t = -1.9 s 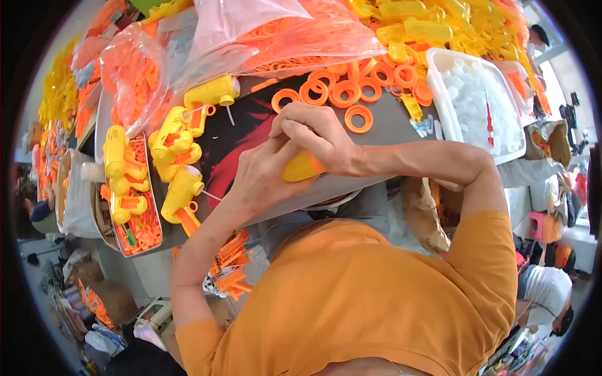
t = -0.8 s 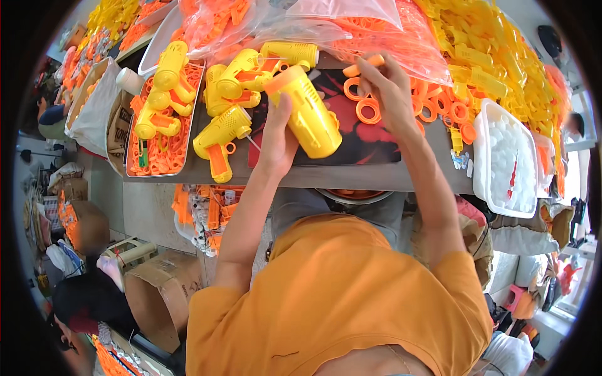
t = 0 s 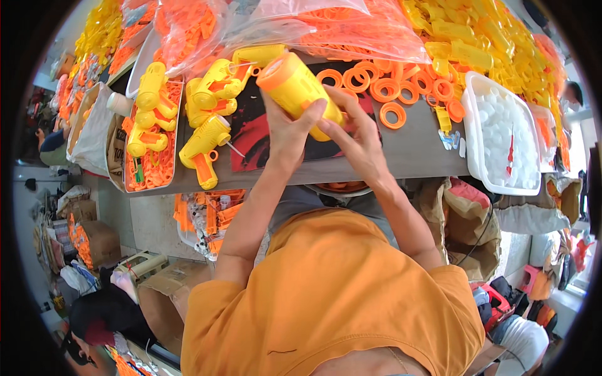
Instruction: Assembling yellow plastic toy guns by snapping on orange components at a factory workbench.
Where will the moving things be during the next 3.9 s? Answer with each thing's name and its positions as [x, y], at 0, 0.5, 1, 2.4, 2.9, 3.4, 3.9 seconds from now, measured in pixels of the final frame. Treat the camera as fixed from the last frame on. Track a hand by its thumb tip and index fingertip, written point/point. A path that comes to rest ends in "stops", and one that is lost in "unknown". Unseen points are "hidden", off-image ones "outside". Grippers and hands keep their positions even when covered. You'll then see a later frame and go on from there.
yellow toy gun: [301, 94] [300, 120] [303, 118] [338, 124] [343, 155] [320, 134] [289, 141]
thin orange ring: hidden hidden [443, 88] [347, 120] [331, 124] [315, 130] [283, 134]
left hand: [319, 99]/[283, 72] [297, 141]/[303, 96] [309, 134]/[290, 100] [353, 143]/[341, 101] [352, 167]/[352, 131] [327, 151]/[310, 109] [301, 152]/[274, 115]
right hand: [323, 119]/[331, 88] [303, 143]/[320, 99] [442, 95]/[443, 91] [356, 101]/[352, 95] [337, 126]/[334, 128] [378, 70]/[381, 71] [385, 68]/[386, 70]

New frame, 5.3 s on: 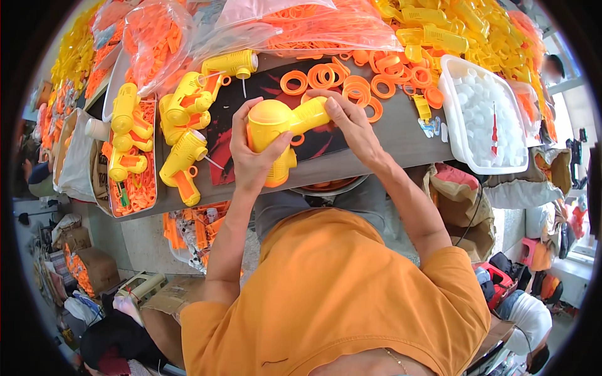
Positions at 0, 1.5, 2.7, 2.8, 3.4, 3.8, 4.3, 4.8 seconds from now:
yellow toy gun: [279, 129] [227, 162] [292, 119] [290, 119] [288, 112] [269, 125] [260, 138] [285, 130]
small orange end cap: [325, 102] [296, 146] [331, 162] [328, 164] [311, 172] [260, 186] [254, 187] [280, 177]
left hand: [289, 134]/[260, 100] [226, 155]/[209, 133] [298, 121]/[272, 81] [301, 119]/[270, 79] [310, 114]/[271, 78] [294, 127]/[277, 82] [251, 151]/[244, 126] [282, 138]/[277, 112]
right hand: [327, 99]/[310, 96] [293, 14]/[301, 8] [306, 110]/[308, 108] [304, 115]/[307, 108] [307, 112]/[298, 95] [318, 74]/[313, 71] [324, 45]/[327, 44] [315, 50]/[317, 40]

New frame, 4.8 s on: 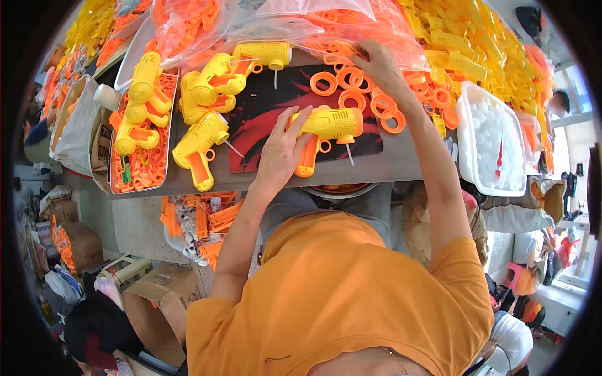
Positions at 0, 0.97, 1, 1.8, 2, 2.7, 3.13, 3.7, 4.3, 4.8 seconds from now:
yellow toy gun: [325, 127] [339, 129] [340, 129] [352, 126] [352, 126] [353, 124] [358, 128] [358, 128] [348, 126] [345, 128]
small orange end cap: [304, 173] [328, 170] [329, 170] [318, 173] [318, 172] [318, 172] [323, 172] [332, 172] [326, 171] [326, 172]
orange oval loop: hidden [330, 110] [330, 110] [327, 118] [327, 118] [327, 117] hidden hidden [339, 121] hidden
bunch of orange oval loops: [340, 56] [326, 82] stops
blue printed sticker: hidden hidden hidden [440, 149] [422, 143] [415, 141] [402, 130] [352, 100] [373, 122] [342, 122]
left hand: [310, 135]/[312, 108] [329, 135]/[323, 109] [330, 135]/[323, 109] [316, 123]/[312, 110] unknown
right hand: [353, 57]/[356, 47] [343, 110]/[342, 107] [341, 112]/[340, 109] [441, 159]/[444, 150] [428, 160]/[428, 148] [416, 141]/[425, 137] [403, 131]/[411, 119] [363, 117]/[365, 115] [386, 119]/[387, 121] [355, 123]/[359, 111]

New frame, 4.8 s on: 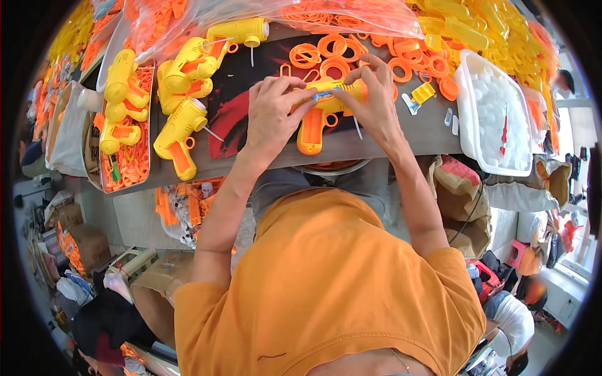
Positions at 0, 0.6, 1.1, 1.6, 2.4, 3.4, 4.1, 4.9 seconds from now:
yellow toy gun: [325, 102] [317, 101] [319, 104] [277, 97] [312, 100] [311, 103] [299, 102] [299, 102]
small orange end cap: [309, 150] [306, 151] [307, 151] [278, 126] [342, 133] [339, 136] hidden hidden
orange oval loop: [311, 75] [311, 75] [311, 75] [312, 74] [313, 71] [307, 93] [312, 94] [312, 94]
blue printed sticker: [412, 105] [412, 105] [412, 105] [412, 105] [412, 105] [417, 108] [403, 107] [399, 105]
left hand: [310, 105]/[311, 92] [308, 111]/[316, 99] [304, 113]/[317, 101] [282, 115]/[263, 77] [298, 100]/[295, 75] [297, 98]/[294, 84] [393, 116]/[389, 112] [387, 116]/[384, 108]
right hand: [338, 95]/[342, 82] [345, 105]/[333, 86] [326, 93]/[323, 77] [299, 95]/[292, 72] [323, 72]/[327, 64] [408, 105]/[414, 102] [400, 124]/[407, 118] [400, 93]/[399, 99]

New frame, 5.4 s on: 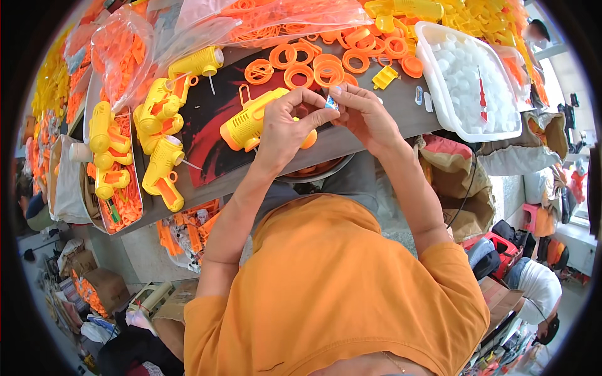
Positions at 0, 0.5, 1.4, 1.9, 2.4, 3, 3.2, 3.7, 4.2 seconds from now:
yellow toy gun: [256, 118] [256, 118] [256, 118] [256, 118] [270, 116] [281, 111] stops
orange oval loop: hidden hidden hidden hidden [266, 109] [278, 105] hidden hidden hidden
blue printed sticker: [332, 102] [327, 105] [323, 104] [324, 107] [314, 98] [305, 95] [285, 103] [270, 108] [264, 111]
left hand: [336, 113]/[327, 109] [328, 112]/[327, 100] [319, 120]/[317, 111] [312, 113]/[309, 89] [256, 125]/[248, 106] [275, 114]/[270, 101] stops
right hand: [334, 86]/[340, 98] [332, 90]/[335, 99] [335, 94]/[333, 100] [337, 100]/[340, 105] [331, 93]/[339, 98] [324, 88]/[329, 93] [305, 93]/[313, 99] [304, 112]/[289, 99] [296, 114]/[280, 103]

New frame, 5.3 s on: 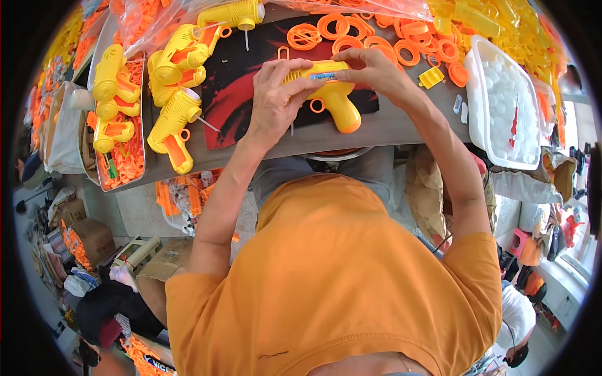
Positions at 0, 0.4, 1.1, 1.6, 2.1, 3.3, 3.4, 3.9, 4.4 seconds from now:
yellow toy gun: [325, 85] [320, 91] [463, 185] hidden hidden hidden hidden hidden hidden
yellow toy gun: [179, 53] [179, 53] [179, 53] [179, 53] [184, 47] [216, 107] [214, 107] [217, 93] [261, 76]
orange plastic ring: [303, 37] [303, 37] [303, 37] [303, 37] [303, 37] [303, 37] [303, 37] [319, 85] [325, 63]
bunch of orange oval loops: [303, 36] [303, 36] [303, 36] [303, 36] [303, 36] [277, 10] [263, 28] stops
blue printed sticker: [324, 76] [320, 90] hidden hidden hidden hidden hidden hidden hidden
left hand: [312, 90]/[320, 81] [310, 102]/[308, 61] [365, 151]/[379, 122] [257, 81]/[258, 63] [187, 39]/[172, 38] [218, 107]/[198, 84] [221, 110]/[195, 87] [245, 103]/[207, 69] [283, 93]/[261, 50]
right hand: [334, 75]/[331, 61] [339, 90]/[337, 59] [460, 187]/[475, 172] [433, 168]/[430, 158] [328, 83]/[326, 72] [301, 16]/[294, 7] [288, 16]/[292, 1] [310, 64]/[310, 67] [327, 73]/[325, 46]

